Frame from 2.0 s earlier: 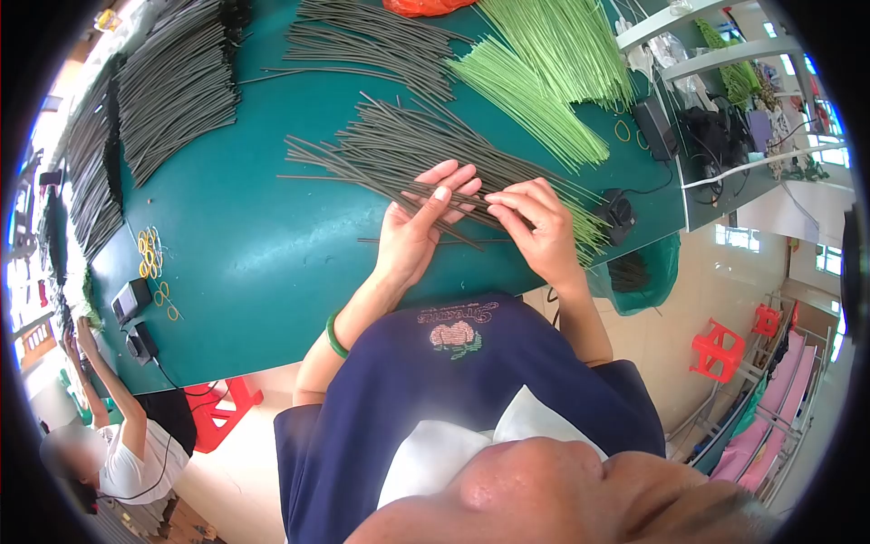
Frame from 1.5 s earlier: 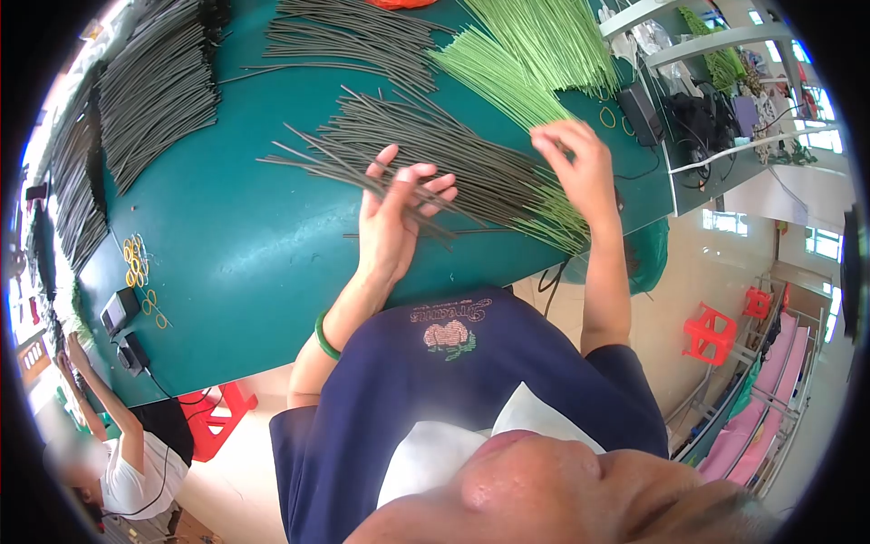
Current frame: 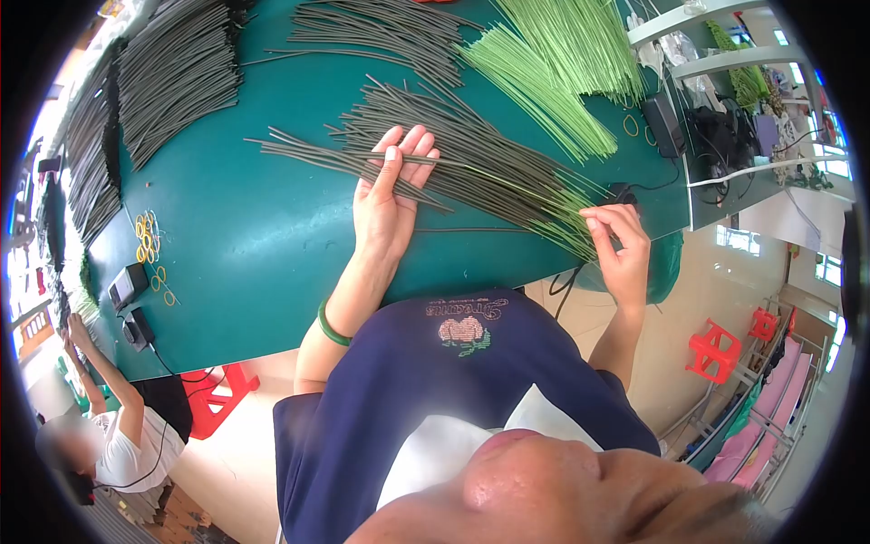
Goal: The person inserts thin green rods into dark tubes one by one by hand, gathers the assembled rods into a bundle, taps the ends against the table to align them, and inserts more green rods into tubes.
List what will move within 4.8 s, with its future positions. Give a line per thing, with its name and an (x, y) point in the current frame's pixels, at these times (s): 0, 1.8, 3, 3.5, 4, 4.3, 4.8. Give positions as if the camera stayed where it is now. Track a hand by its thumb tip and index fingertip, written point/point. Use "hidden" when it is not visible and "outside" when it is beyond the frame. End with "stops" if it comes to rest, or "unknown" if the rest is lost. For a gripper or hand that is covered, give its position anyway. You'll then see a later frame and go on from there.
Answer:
handful of dark tubes: (353, 163) hidden (385, 172) (377, 161) (360, 159) (362, 159) (377, 164)
thin green rod: hidden hidden hidden hidden (508, 174) (502, 177) (480, 183)
right hand: (593, 219)/(587, 212) (589, 218)/(583, 211) (571, 188)/(571, 180) (536, 96)/(539, 96) (577, 189)/(569, 181) (563, 195)/(557, 186) (515, 198)/(508, 187)

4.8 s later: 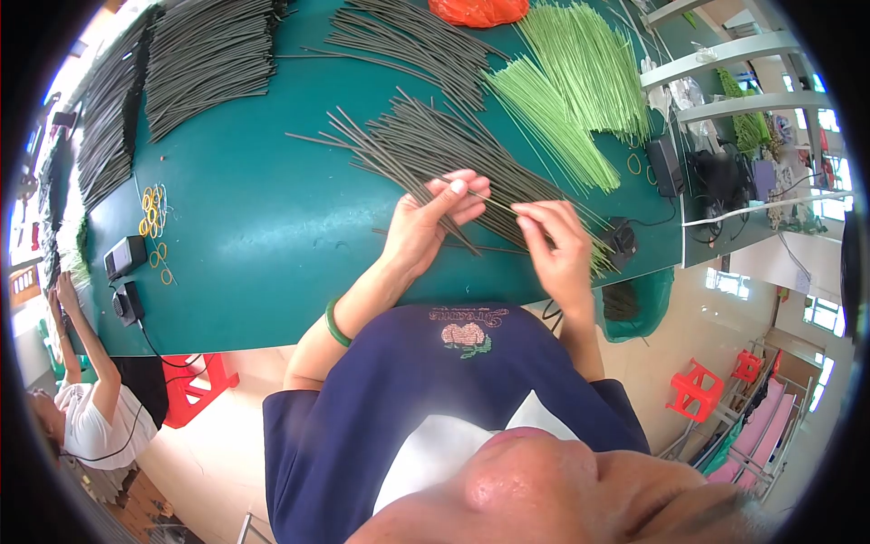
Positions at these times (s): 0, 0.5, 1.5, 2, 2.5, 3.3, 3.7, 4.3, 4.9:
handful of dark tubes: (400, 173) (397, 168) (381, 159) (378, 160) (374, 161) (398, 164) (422, 167) (406, 162) (387, 161)
left hand: (458, 181)/(470, 174) (429, 183)/(453, 174) (430, 168)/(439, 145) unknown
right hand: (525, 219)/(520, 209) (563, 178)/(563, 177) (583, 236)/(577, 223) (572, 244)/(566, 231) (568, 242)/(563, 230) (545, 234)/(557, 208) (509, 228)/(512, 216) (544, 141)/(546, 143) (590, 214)/(584, 206)

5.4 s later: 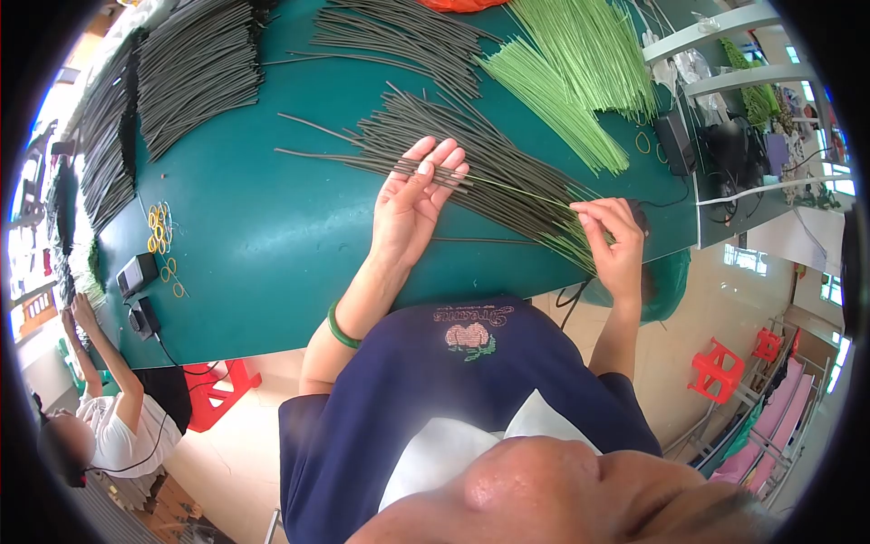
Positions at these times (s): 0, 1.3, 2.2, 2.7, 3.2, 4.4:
handful of dark tubes: (377, 159) (408, 171) (365, 162) (364, 163) (404, 178) (389, 162)
left hand: (425, 164)/(432, 139) (468, 190)/(479, 173) (417, 161)/(426, 148) (422, 162)/(429, 149) (471, 188)/(487, 191) (435, 170)/(439, 159)
right hand: (584, 216)/(577, 206) (555, 126)/(560, 126) (595, 217)/(585, 205) (591, 218)/(582, 206) (542, 205)/(540, 195) (565, 224)/(558, 215)

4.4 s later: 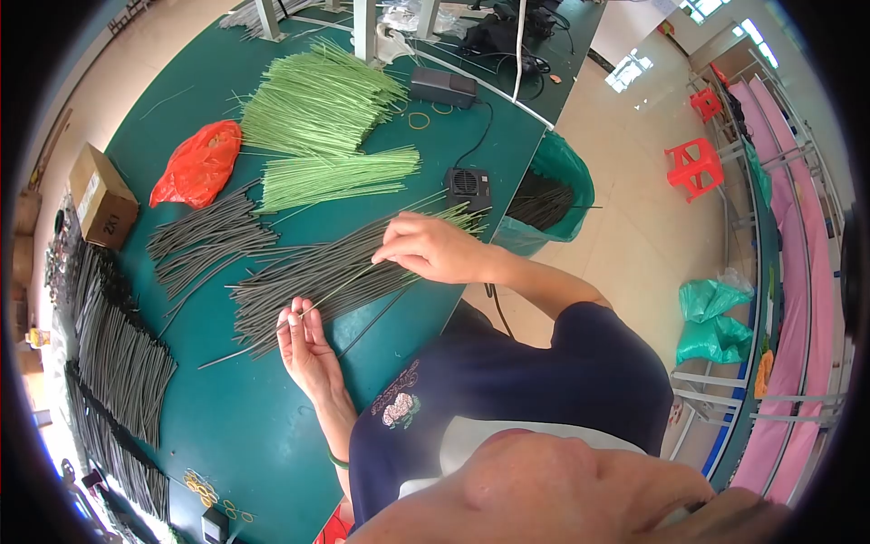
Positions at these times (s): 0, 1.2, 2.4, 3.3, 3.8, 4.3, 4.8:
bundle of dark tubes with green rods: (351, 265) (351, 265) (338, 268) (331, 271) (339, 261) (331, 271) (324, 268)
left hand: (289, 319)/(287, 309) (298, 316)/(295, 307) (354, 346)/(307, 269) (305, 337)/(274, 291) (305, 331)/(285, 297) (298, 352)/(245, 324) (288, 351)/(231, 336)
right hand: (393, 263)/(380, 264) (397, 266)/(380, 266) (381, 300)/(343, 249) (379, 290)/(343, 258) (375, 288)/(342, 260) (373, 292)/(344, 259) (372, 277)/(338, 256)

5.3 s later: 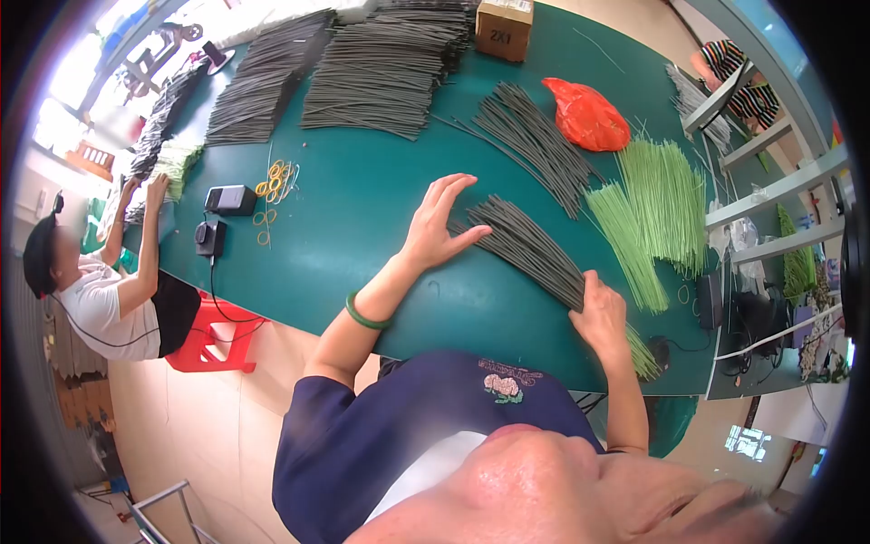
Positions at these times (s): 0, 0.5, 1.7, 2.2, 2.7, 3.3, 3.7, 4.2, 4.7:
bundle of dark tubes with green rods: (557, 272) (552, 273) (546, 271) (527, 275) (530, 284) (527, 284) (537, 279) (511, 271) (492, 231)
left hand: (489, 229)/(473, 178) (485, 227)/(474, 181) (515, 251)/(536, 253) (480, 231)/(479, 230) (481, 231)/(479, 230) (481, 231)/(480, 230) (474, 229)/(475, 224) (474, 231)/(474, 225) (513, 209)/(515, 191)
right hand: (576, 311)/(587, 281) (571, 315)/(583, 284) (563, 283)/(568, 266) (602, 318)/(621, 294) (631, 368)/(634, 358) (660, 359)/(661, 333) (668, 343)/(663, 300) (756, 379)/(765, 351) (521, 279)/(531, 249)

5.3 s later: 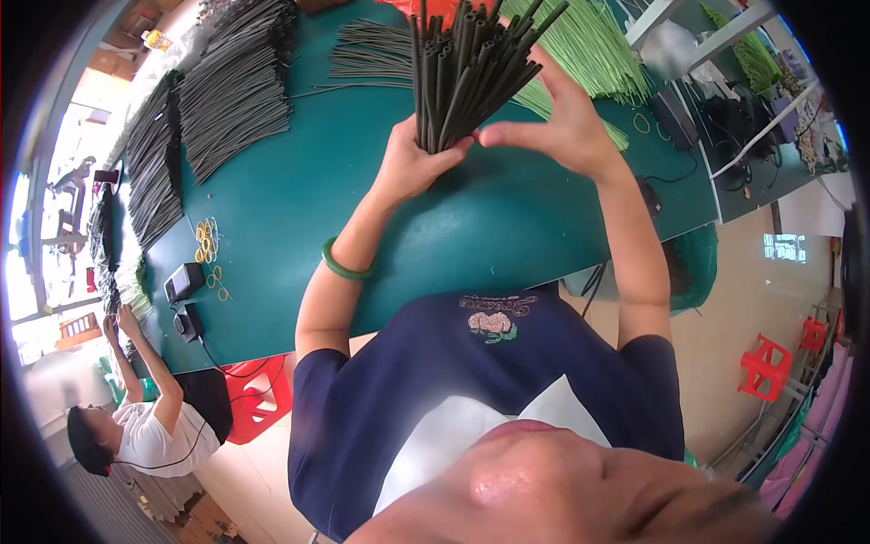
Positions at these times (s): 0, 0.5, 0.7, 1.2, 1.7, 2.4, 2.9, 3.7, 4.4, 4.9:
bundle of dark tubes with green rods: (451, 109) (408, 115) (414, 115) (404, 107) (403, 111) (407, 115) (395, 137) (418, 116) (404, 120) (393, 113)
left hand: (464, 146)/(464, 131) (447, 143)/(445, 125) (447, 142)/(443, 123) (441, 137)/(432, 108) (440, 136)/(433, 129) (440, 138)/(435, 129) (447, 139)/(435, 125) (450, 142)/(433, 119) (443, 139)/(439, 125) (435, 128)/(435, 116)
right hand: (482, 139)/(490, 43) (316, 29)/outside (300, 85)/outside unknown

